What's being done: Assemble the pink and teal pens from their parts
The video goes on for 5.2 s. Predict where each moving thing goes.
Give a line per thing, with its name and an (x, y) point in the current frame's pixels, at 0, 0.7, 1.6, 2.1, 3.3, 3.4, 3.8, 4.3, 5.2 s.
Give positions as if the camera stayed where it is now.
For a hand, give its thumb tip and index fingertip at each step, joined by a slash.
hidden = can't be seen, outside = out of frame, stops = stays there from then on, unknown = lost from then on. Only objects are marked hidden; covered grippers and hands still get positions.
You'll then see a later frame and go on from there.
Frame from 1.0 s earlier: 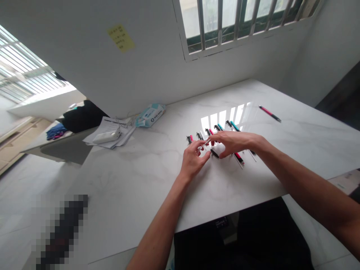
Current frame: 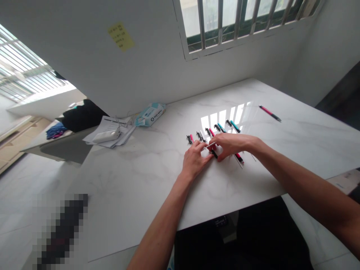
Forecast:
white pen barrel with black clip: (201, 149) (196, 147) (198, 148) (188, 144) (200, 153) (200, 153) (201, 154) (199, 154) (204, 155)
thin pen refill: (210, 146) (202, 141) (207, 128) (206, 146) hidden hidden hidden hidden hidden
left hand: (212, 155)/(210, 149) (207, 145)/(204, 145) (207, 154)/(207, 147) (203, 141)/(201, 140) (206, 158)/(206, 157) (206, 160)/(207, 159) (208, 160)/(208, 159) (207, 160)/(204, 159) (210, 160)/(210, 161)
right hand: (219, 159)/(214, 153) (215, 161)/(211, 152) (207, 128)/(207, 131) (200, 143)/(202, 143) (220, 152)/(220, 153) (221, 153)/(220, 156) (220, 154)/(219, 157) (224, 154)/(222, 155) (222, 158)/(219, 160)

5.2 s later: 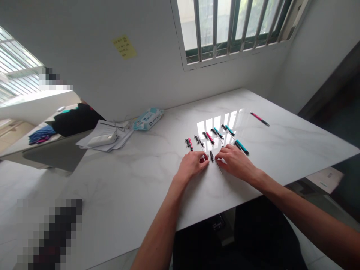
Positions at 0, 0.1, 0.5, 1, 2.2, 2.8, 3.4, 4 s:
white pen barrel with black clip: (202, 157) (203, 157) (203, 157) (203, 156) (185, 142) (200, 135) (205, 126) (221, 148)
left hand: (208, 162)/(208, 163) (208, 162)/(209, 163) (210, 160)/(209, 160) (209, 157)/(208, 157) (183, 136)/(180, 137) (196, 142)/(195, 142) (196, 143)/(195, 141) (204, 148)/(199, 149)
right hand: (219, 160)/(217, 162) (219, 160)/(216, 161) (218, 159)/(216, 161) (218, 158)/(216, 160) (189, 148)/(191, 145) (200, 131)/(199, 129) (205, 129)/(209, 128) (226, 152)/(223, 149)

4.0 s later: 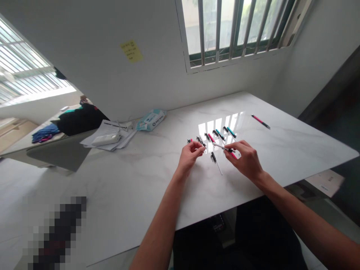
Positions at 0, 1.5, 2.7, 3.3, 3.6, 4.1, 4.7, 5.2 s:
pink pen barrel: (260, 121) (260, 121) (260, 120) (194, 138) (194, 143) (194, 143) (195, 149) (181, 145)
white pen barrel with black clip: (223, 148) (226, 156) (219, 159) stops
black pen grip: hidden hidden hidden (199, 133) (197, 141) (197, 139) (198, 141) (177, 135)
small silver pen tip: hidden hidden hidden hidden hidden hidden (200, 134) (193, 152)
left hand: (207, 148)/(202, 149) (212, 164)/(211, 162) (202, 147)/(201, 151) (202, 145)/(196, 134) (199, 144)/(198, 139) (196, 142)/(197, 140) (198, 139)/(201, 147) (181, 138)/(182, 137)
right hand: (228, 152)/(225, 149) (223, 159)/(222, 161) (265, 125)/(263, 122) (200, 131)/(203, 129) (198, 135)/(203, 139) (200, 138)/(200, 138) (202, 135)/(201, 129) (197, 154)/(194, 155)

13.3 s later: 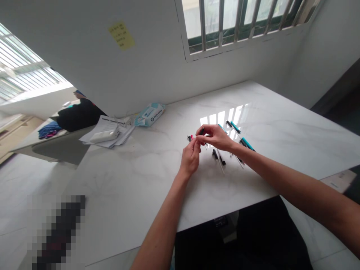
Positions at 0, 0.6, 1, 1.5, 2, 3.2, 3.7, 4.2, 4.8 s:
pink pen barrel: (195, 144) (195, 142) (196, 146) (193, 144) (178, 146) (172, 148) (171, 149) (172, 155) (181, 145)
black pen grip: (201, 133) (197, 132) (200, 128) (207, 118) (200, 151) (197, 160) stops
thin pen refill: hidden hidden hidden (196, 130) (174, 128) (168, 134) (169, 138) (182, 127) (201, 151)
left hand: (199, 140)/(202, 147) (198, 137)/(200, 147) (198, 138)/(199, 148) (195, 137)/(197, 147) (176, 135)/(182, 143) (168, 138)/(176, 148) (168, 143)/(173, 154) (169, 142)/(175, 153) (191, 142)/(192, 144)
right hand: (197, 138)/(198, 138) (199, 138)/(194, 124) (202, 132)/(197, 122) (208, 121)/(207, 113) (200, 154)/(192, 152) (200, 167)/(188, 156) (178, 145)/(175, 141) (178, 127)/(179, 127) (194, 153)/(194, 152)

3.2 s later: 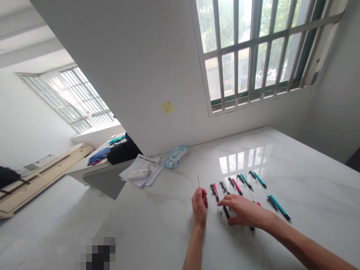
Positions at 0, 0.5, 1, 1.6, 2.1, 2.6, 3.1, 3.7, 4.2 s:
pink pen barrel: (202, 197) (201, 197) (202, 205) (212, 197) (210, 213) (223, 213) (221, 217) (222, 214) (234, 227)
thin pen refill: (199, 181) (199, 185) (213, 179) (232, 207) (239, 222) (239, 227) hidden hidden hidden
left hand: (200, 187)/(205, 197) (199, 192)/(203, 202) (201, 192)/(205, 202) (222, 197)/(222, 197) (212, 212)/(213, 220) (224, 216)/(223, 220) (225, 221)/(223, 225) (223, 215)/(229, 213) (235, 222)/(231, 208)
right hand: (231, 225)/(217, 207) (210, 197)/(206, 191) (211, 181)/(210, 178) (226, 209)/(224, 206) (240, 222)/(237, 218) (245, 225)/(238, 222) (243, 227)/(235, 222) (243, 229)/(235, 220) (238, 238)/(239, 234)

